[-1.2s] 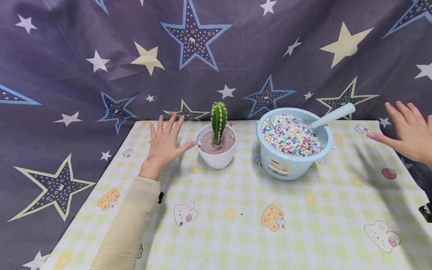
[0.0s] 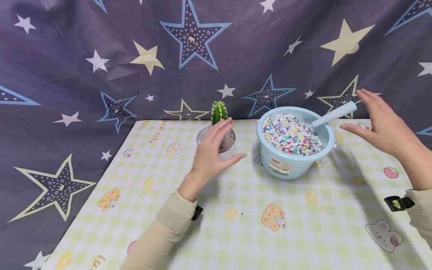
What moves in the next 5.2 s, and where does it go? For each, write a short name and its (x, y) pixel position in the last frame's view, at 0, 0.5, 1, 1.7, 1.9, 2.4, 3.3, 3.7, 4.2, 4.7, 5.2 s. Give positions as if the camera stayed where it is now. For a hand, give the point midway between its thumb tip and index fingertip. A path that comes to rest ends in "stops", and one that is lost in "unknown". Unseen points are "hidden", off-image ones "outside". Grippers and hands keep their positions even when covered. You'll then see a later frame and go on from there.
light blue plastic trowel: (324, 119) (324, 119) (324, 121) (330, 113) (334, 109) (349, 101) (348, 123) (341, 130) (340, 134) (327, 135) (322, 134)
left hand: (234, 139) (257, 139) (263, 138) unknown
right hand: (343, 106) (334, 108) (334, 108) (344, 94) (349, 89) (374, 73) (373, 97) (368, 115) (367, 123) (352, 122) (338, 126)

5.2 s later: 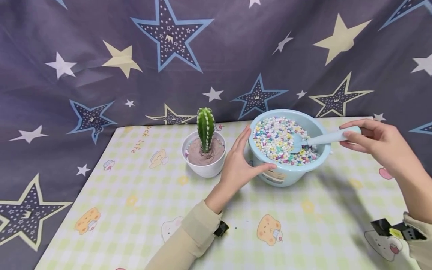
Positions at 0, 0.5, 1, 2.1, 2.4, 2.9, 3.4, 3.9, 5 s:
right hand: (335, 132) (330, 136) (335, 137) (346, 138) (348, 137) (349, 138) (349, 136) (346, 136) (337, 134)

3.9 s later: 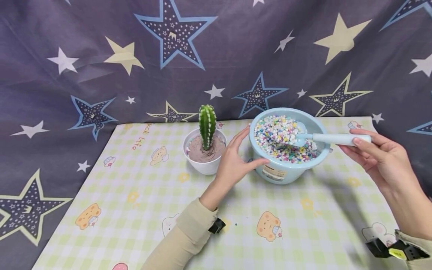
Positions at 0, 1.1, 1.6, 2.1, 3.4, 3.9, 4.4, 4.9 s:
light blue plastic trowel: (322, 138) (310, 136) (305, 137) (301, 136) (274, 139) (261, 141) (243, 143) (240, 144)
left hand: (252, 143) (245, 151) (232, 155) (201, 143) (192, 147) (190, 150) (182, 153) (180, 152)
right hand: (346, 135) (337, 133) (333, 133) (329, 132) (301, 134) (285, 135) (265, 134) (259, 134)

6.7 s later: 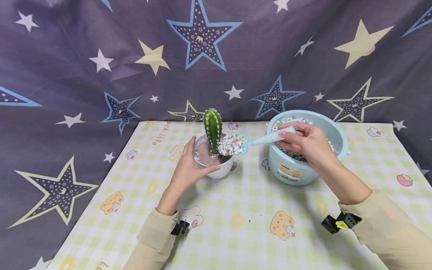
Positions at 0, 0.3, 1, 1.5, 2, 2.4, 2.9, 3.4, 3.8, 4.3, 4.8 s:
right hand: (273, 130) (272, 129) (270, 129) (270, 129) (269, 128) (268, 128) (267, 129) stops

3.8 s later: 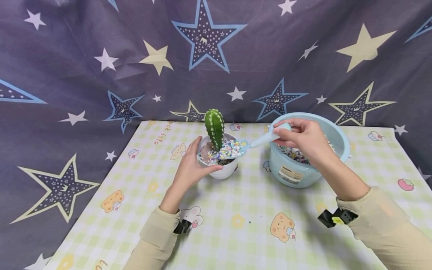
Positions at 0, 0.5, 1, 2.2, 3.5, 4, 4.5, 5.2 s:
light blue plastic trowel: (254, 144) (253, 144) (252, 144) (249, 143) (246, 141) (245, 141) (244, 141) (250, 139)
right hand: (268, 129) (267, 128) (266, 128) (263, 127) (258, 124) (258, 123) (258, 123) (264, 117)

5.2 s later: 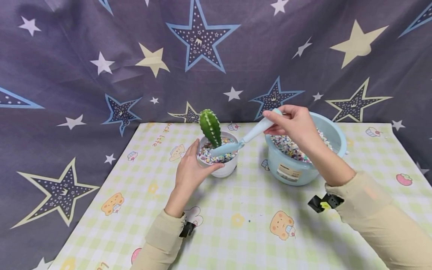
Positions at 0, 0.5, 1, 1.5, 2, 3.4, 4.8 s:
light blue plastic trowel: (246, 139) (251, 137) (254, 136) (259, 134) (264, 133) (286, 126) (327, 129)
right hand: (259, 116) (260, 115) (262, 117) (268, 116) (274, 114) (304, 109) (355, 111)

